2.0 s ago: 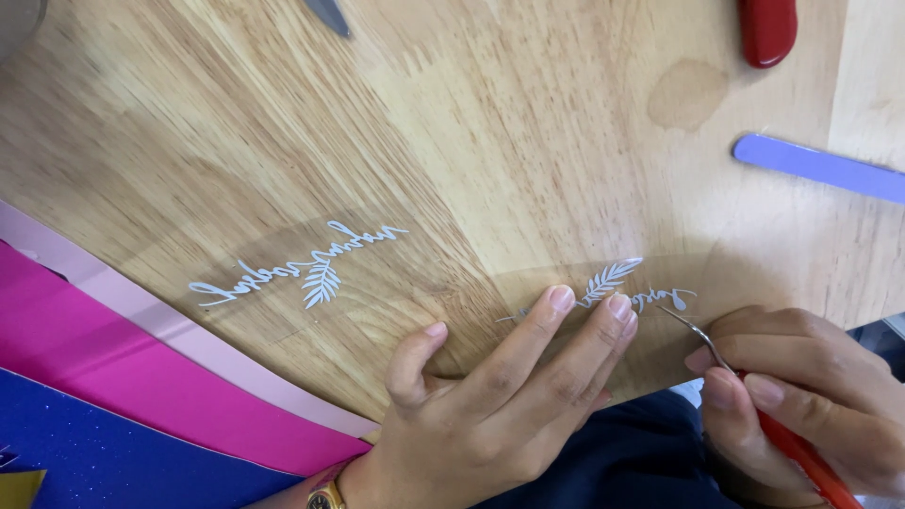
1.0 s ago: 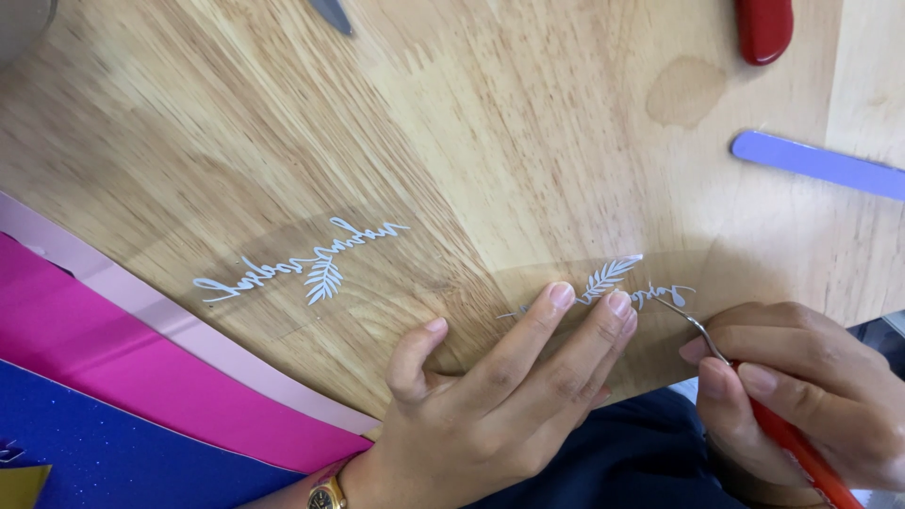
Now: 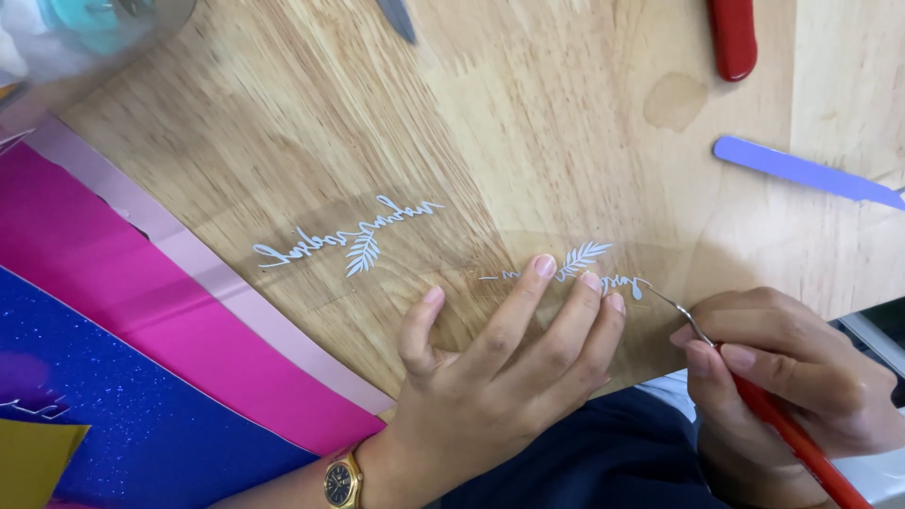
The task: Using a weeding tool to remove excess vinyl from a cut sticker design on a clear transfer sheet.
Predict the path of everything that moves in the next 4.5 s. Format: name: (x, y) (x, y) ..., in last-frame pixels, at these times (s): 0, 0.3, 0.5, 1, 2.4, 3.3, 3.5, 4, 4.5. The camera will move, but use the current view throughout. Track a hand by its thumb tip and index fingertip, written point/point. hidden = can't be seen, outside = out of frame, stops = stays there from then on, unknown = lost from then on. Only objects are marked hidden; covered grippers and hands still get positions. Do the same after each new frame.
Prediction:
red-handled weeding hook tool: (764, 406) (759, 406) (756, 406) (750, 408) (765, 406) (757, 410) (785, 398) (829, 366) (812, 402)
left hand: (609, 347)/(615, 299) (611, 330)/(626, 291) (617, 350)/(626, 285) (617, 352)/(625, 283) (620, 343)/(628, 283) (621, 331)/(629, 284) (621, 354)/(631, 286) stops
right hand: (704, 347)/(735, 348) (694, 346)/(720, 348) (689, 345)/(726, 349) (683, 346)/(722, 353) (709, 354)/(729, 356) (694, 348)/(711, 352) (705, 326)/(711, 354) (701, 307)/(751, 334) (702, 337)/(748, 344)

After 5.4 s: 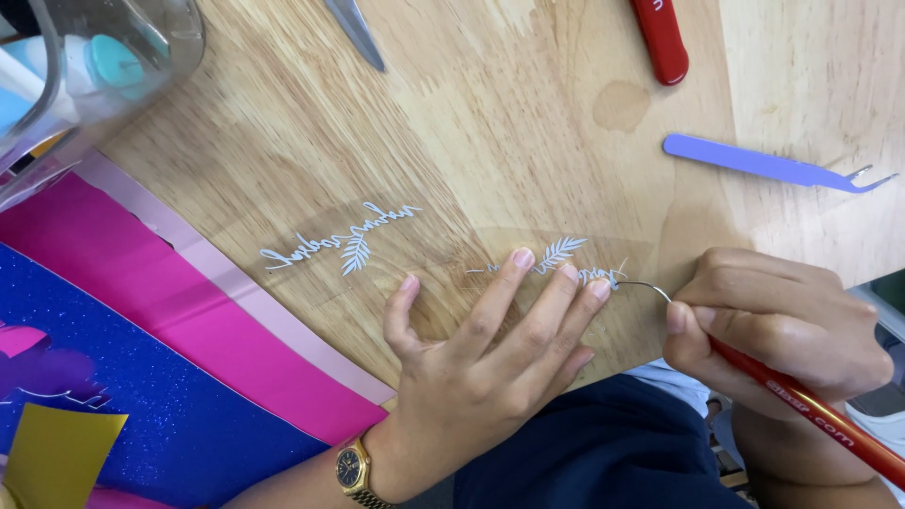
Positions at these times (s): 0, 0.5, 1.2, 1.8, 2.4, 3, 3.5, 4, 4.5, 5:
red-handled weeding hook tool: (771, 379) (780, 348) (764, 379) (755, 409) (763, 394) (780, 380) (771, 394) (773, 396) (775, 390) (838, 460)
left hand: (591, 339)/(602, 276) (590, 340)/(601, 277) (589, 338)/(600, 274) (587, 335)/(599, 275) (593, 340)/(600, 278) (592, 339)/(599, 280) (592, 343)/(601, 279) (591, 339)/(599, 279) (590, 341)/(599, 280) (579, 369)/(567, 307)
right hand: (662, 311)/(710, 333) (682, 301)/(705, 334) (661, 321)/(696, 323) (649, 321)/(712, 354) (663, 331)/(712, 346) (682, 328)/(729, 343) (656, 321)/(700, 336) (663, 326)/(707, 341) (673, 331)/(720, 349) (746, 421)/(777, 417)

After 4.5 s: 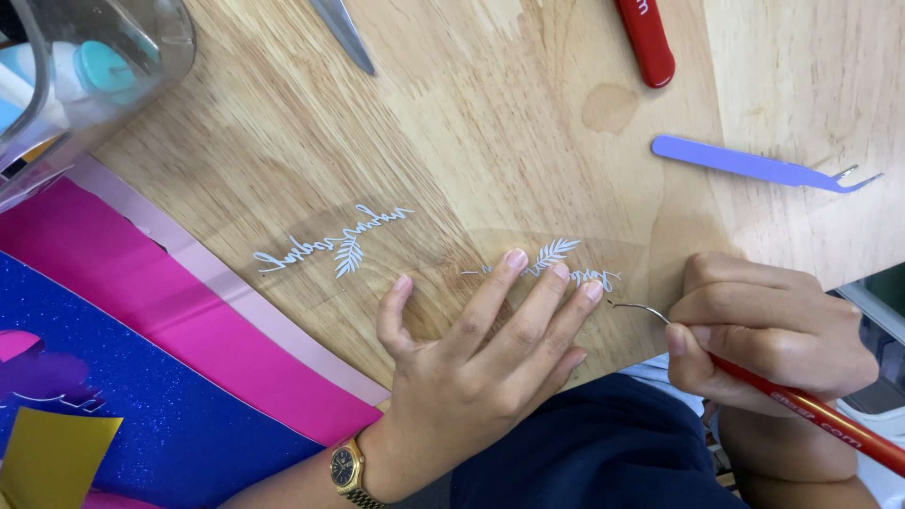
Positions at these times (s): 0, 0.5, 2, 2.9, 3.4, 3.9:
red-handled weeding hook tool: (768, 387) (831, 456) outside outside outside outside
left hand: (586, 341)/(595, 280) (575, 368)/(563, 307) (645, 471)/(616, 473) (656, 417)/(585, 344) (855, 427)/outside (684, 388)/(722, 336)
right hand: (668, 330)/(714, 347) (740, 418)/(770, 414) outside/(784, 473) (840, 498)/(775, 453) outside/(882, 393) outside/(895, 359)

